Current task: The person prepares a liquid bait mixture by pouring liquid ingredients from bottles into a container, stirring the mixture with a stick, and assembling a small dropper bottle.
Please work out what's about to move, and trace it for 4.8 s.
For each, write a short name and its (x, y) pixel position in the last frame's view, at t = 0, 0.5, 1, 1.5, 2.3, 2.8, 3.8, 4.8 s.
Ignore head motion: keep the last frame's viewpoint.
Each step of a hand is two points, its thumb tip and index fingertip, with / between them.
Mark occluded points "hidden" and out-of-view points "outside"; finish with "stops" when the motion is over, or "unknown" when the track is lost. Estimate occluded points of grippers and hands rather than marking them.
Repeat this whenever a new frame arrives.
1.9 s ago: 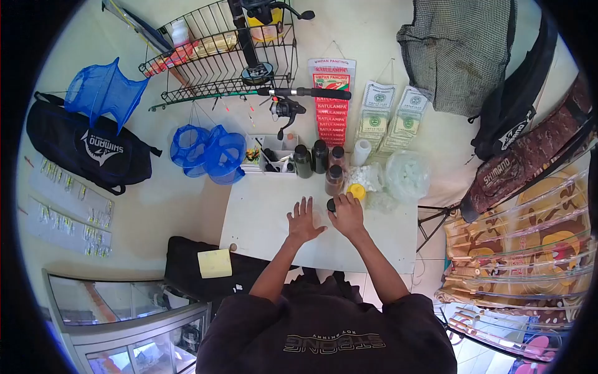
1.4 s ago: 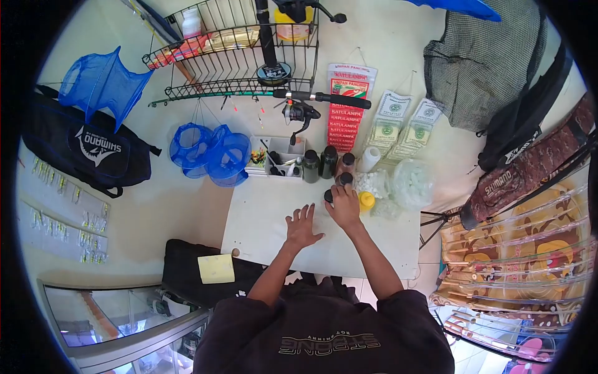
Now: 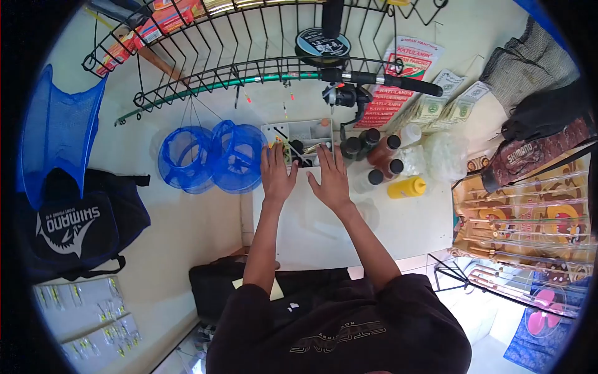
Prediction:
thin clear stirring stick: (291, 147) (298, 144) (313, 141) (346, 163) (413, 191) (405, 201) (402, 209) (400, 207)
translucent plastic measuring cup: (366, 215) (366, 215) (366, 215) (366, 215) (366, 220) (369, 221) (371, 230) (376, 232)
left hand: (294, 163)/(280, 142) (292, 139)/(281, 124) (308, 149)/(309, 143) (333, 178)/(331, 164) (370, 238)/(346, 219) (359, 235)/(349, 217) (354, 235)/(360, 217) (359, 237)/(365, 222)
right hand: (310, 173)/(320, 146) (305, 163)/(313, 138) (316, 158)/(325, 136) (356, 169)/(357, 163) (435, 202)/(436, 197) (423, 215)/(424, 212) (417, 222)/(418, 221) (419, 216)/(421, 214)

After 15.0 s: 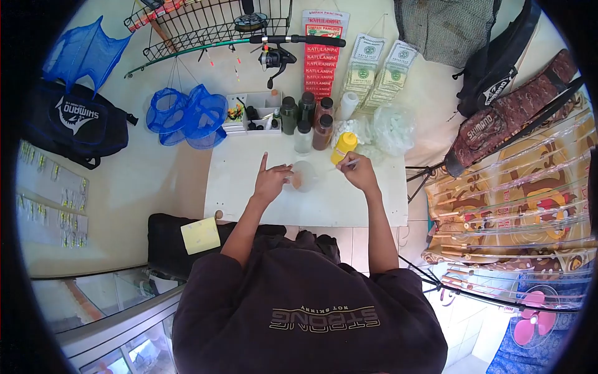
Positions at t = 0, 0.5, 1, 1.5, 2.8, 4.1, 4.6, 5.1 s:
thin clear stirring stick: (333, 168) (333, 171) (335, 170) (334, 169) (336, 168) (340, 169) (359, 157) (363, 148)
right hand: (340, 166)/(343, 166) (342, 165)/(343, 165) (342, 165)/(347, 164) (343, 165)/(344, 164) (345, 163)/(346, 163) (348, 164)/(352, 163) (362, 155)/(367, 150) (367, 145)/(373, 140)

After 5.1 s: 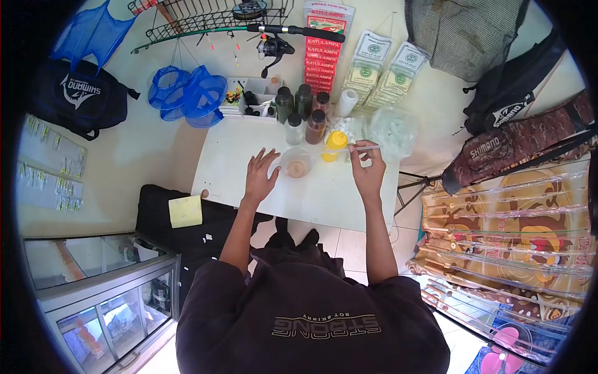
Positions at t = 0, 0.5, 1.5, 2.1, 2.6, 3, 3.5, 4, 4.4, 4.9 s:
thin clear stirring stick: (353, 150) (315, 121) (256, 100) (248, 103) stops
right hand: (350, 149)/(358, 145) (292, 108)/(297, 102) (233, 86)/(234, 78) (239, 92)/(242, 80) (272, 102)/(276, 92) (317, 119)/(323, 107) (334, 146)/(346, 131) (332, 141)/(344, 132) (337, 146)/(343, 131) (333, 141)/(349, 136)

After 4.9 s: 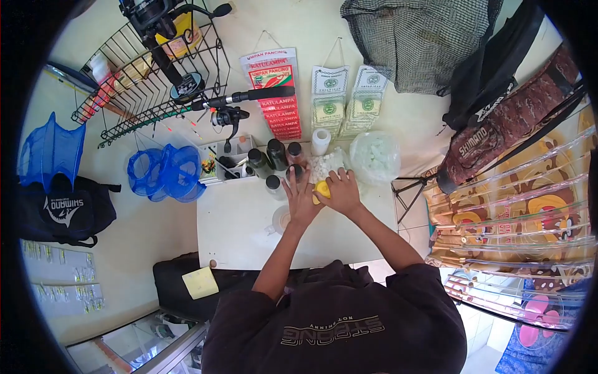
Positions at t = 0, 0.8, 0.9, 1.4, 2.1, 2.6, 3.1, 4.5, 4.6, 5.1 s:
translucent plastic measuring cup: (283, 221) (283, 221) (283, 221) (283, 221) (283, 221) (283, 221) (290, 222) (358, 207) (361, 202) (352, 192)
yellow squeeze bottle: (320, 194) (322, 200) (323, 199) (330, 203) (324, 200) (325, 200) (325, 200) (325, 199) stops
yellow nozzle cap: (323, 189) (329, 196) (330, 197) (339, 203) (344, 212) stops
left hand: (322, 200)/(312, 181) (326, 207)/(320, 189) (327, 209)/(321, 190) (338, 213)/(330, 192) (334, 213)/(317, 190) (293, 222)/(275, 206) (282, 228)/(272, 213) (321, 208)/(315, 190) (326, 206)/(318, 187) (330, 208)/(320, 189)
right hand: (316, 193)/(330, 181) (325, 208)/(326, 184) (327, 208)/(329, 185) (335, 211)/(337, 187) (343, 218)/(344, 204) (325, 231)/(329, 220) (293, 240)/(307, 219) (380, 214)/(381, 200) (381, 208)/(381, 194) (360, 193)/(357, 179)

